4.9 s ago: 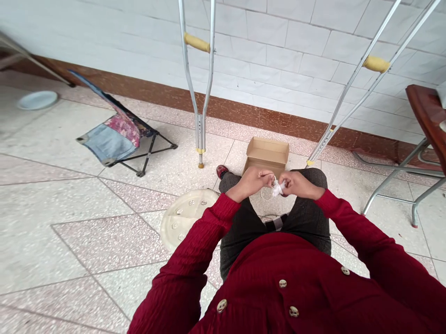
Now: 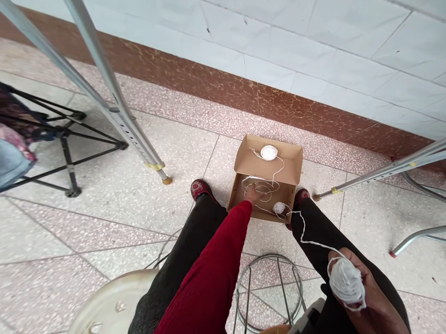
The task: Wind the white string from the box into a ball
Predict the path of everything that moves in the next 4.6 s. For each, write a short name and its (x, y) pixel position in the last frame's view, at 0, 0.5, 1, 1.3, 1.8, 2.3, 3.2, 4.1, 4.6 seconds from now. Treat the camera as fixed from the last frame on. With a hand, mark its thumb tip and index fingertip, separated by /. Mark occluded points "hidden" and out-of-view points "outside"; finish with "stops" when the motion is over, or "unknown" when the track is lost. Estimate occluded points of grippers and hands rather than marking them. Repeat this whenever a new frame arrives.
large white string ball: (346, 281) (347, 281) (347, 280) (351, 282) (354, 282) (349, 279) outside outside outside
loose loops of white string: (259, 187) (258, 194) (266, 198) (260, 160) (270, 115) (260, 153) (258, 190) stops
left hand: (266, 193)/(256, 184) (253, 200)/(256, 191) (255, 203)/(254, 207) (256, 168)/(254, 172) (263, 137)/(259, 139) (254, 161)/(257, 157) outside/(330, 313) unknown

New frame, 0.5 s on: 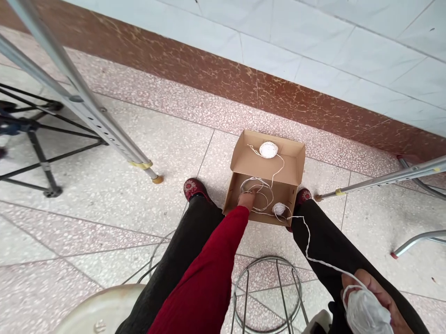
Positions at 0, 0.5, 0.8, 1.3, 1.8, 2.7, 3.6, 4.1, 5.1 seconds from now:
large white string ball: (368, 320) (368, 317) (376, 326) (378, 323) (373, 320) hidden hidden outside outside
loose loops of white string: (257, 194) (266, 200) (260, 160) (272, 109) (260, 152) (259, 202) stops
left hand: (252, 201)/(254, 192) (254, 206)/(253, 210) (256, 169)/(253, 174) (264, 134)/(259, 137) (253, 161)/(257, 156) outside unknown

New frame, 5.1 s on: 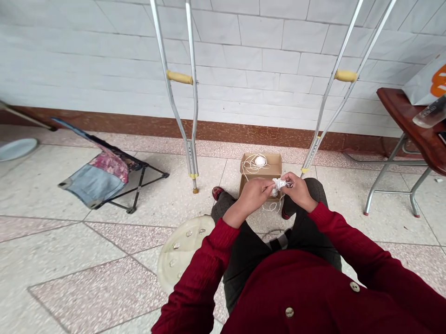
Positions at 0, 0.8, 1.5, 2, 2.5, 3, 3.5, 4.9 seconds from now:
large white string ball: (279, 184) (278, 190) (271, 201) (269, 205) (260, 204) (261, 211) (262, 192) (269, 211)
left hand: (276, 186)/(274, 196) (267, 189)/(271, 191) (267, 192)/(272, 196) (266, 193)/(270, 196) (251, 187)/(253, 192) (249, 177)/(254, 183) (263, 202)/(266, 211) (265, 206)/(267, 212)
right hand: (282, 188)/(281, 182) (279, 195)/(280, 187) (270, 209)/(269, 199) (265, 211)/(269, 203) (259, 206)/(265, 200) (260, 217)/(263, 206) (262, 192)/(267, 190) (272, 217)/(269, 209)

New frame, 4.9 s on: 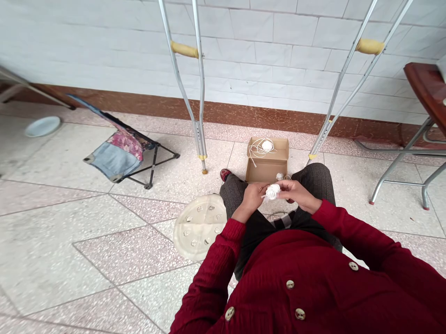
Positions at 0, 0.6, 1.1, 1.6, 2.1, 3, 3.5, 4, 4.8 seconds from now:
large white string ball: (273, 191) (281, 176) (281, 210) (287, 192) (286, 173) (283, 211) (286, 168) stops
left hand: (269, 187)/(271, 192) (280, 190)/(279, 194) (269, 186)/(269, 192) (273, 193)/(274, 199) (281, 195)/(279, 203) (273, 190)/(273, 195) (280, 194)/(279, 203) (281, 187)/(279, 196) (279, 193)/(276, 205)
right hand: (276, 196)/(273, 189) (280, 180)/(284, 178) (285, 214)/(283, 207) (290, 198)/(288, 193) (288, 173)/(292, 171) (286, 214)/(283, 207) (289, 174)/(290, 170) (286, 175)/(290, 171) (288, 170)/(290, 168)

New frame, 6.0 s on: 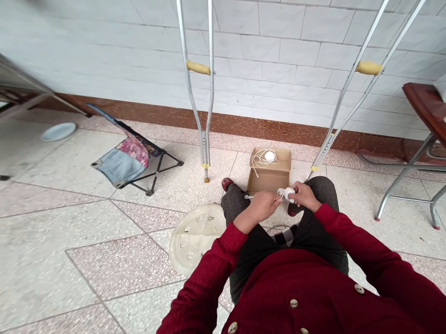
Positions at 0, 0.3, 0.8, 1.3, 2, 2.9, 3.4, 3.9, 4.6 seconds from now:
large white string ball: (287, 194) (289, 189) (285, 184) (290, 180) (319, 157) (304, 163) (306, 158) (301, 159) (294, 167)
left hand: (283, 200)/(278, 209) (277, 202)/(276, 210) (283, 196)/(285, 200) (272, 199)/(276, 200) (259, 197)/(265, 193) (290, 196)/(291, 209) (278, 203)/(282, 207) (271, 174)/(272, 163) (283, 199)/(283, 206)
right hand: (289, 196)/(292, 192) (292, 191)/(290, 186) (286, 188)/(289, 183) (292, 183)/(291, 175) (319, 158)/(322, 154) (303, 164)/(306, 160) (306, 159)/(310, 156) (300, 160)/(304, 154) (295, 168)/(295, 161)

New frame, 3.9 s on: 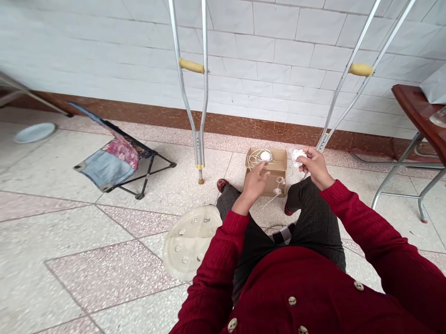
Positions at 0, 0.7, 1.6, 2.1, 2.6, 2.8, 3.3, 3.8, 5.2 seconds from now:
large white string ball: (298, 157) (291, 165) (280, 175) (286, 169) (286, 183) (289, 168) (283, 195) (286, 180) (336, 145)
left hand: (268, 173)/(269, 162) (282, 197)/(281, 205) (281, 186)/(282, 192) (281, 199)/(280, 208) (281, 189)/(278, 198) (289, 197)/(288, 206) (276, 187)/(273, 195) (278, 197)/(277, 206) (256, 184)/(257, 186)
right hand: (297, 158)/(301, 152) (292, 166)/(292, 160) (282, 178)/(278, 171) (288, 171)/(286, 166) (285, 184)/(287, 179) (288, 170)/(291, 164) (285, 199)/(285, 192) (289, 183)/(287, 174) (335, 146)/(331, 143)

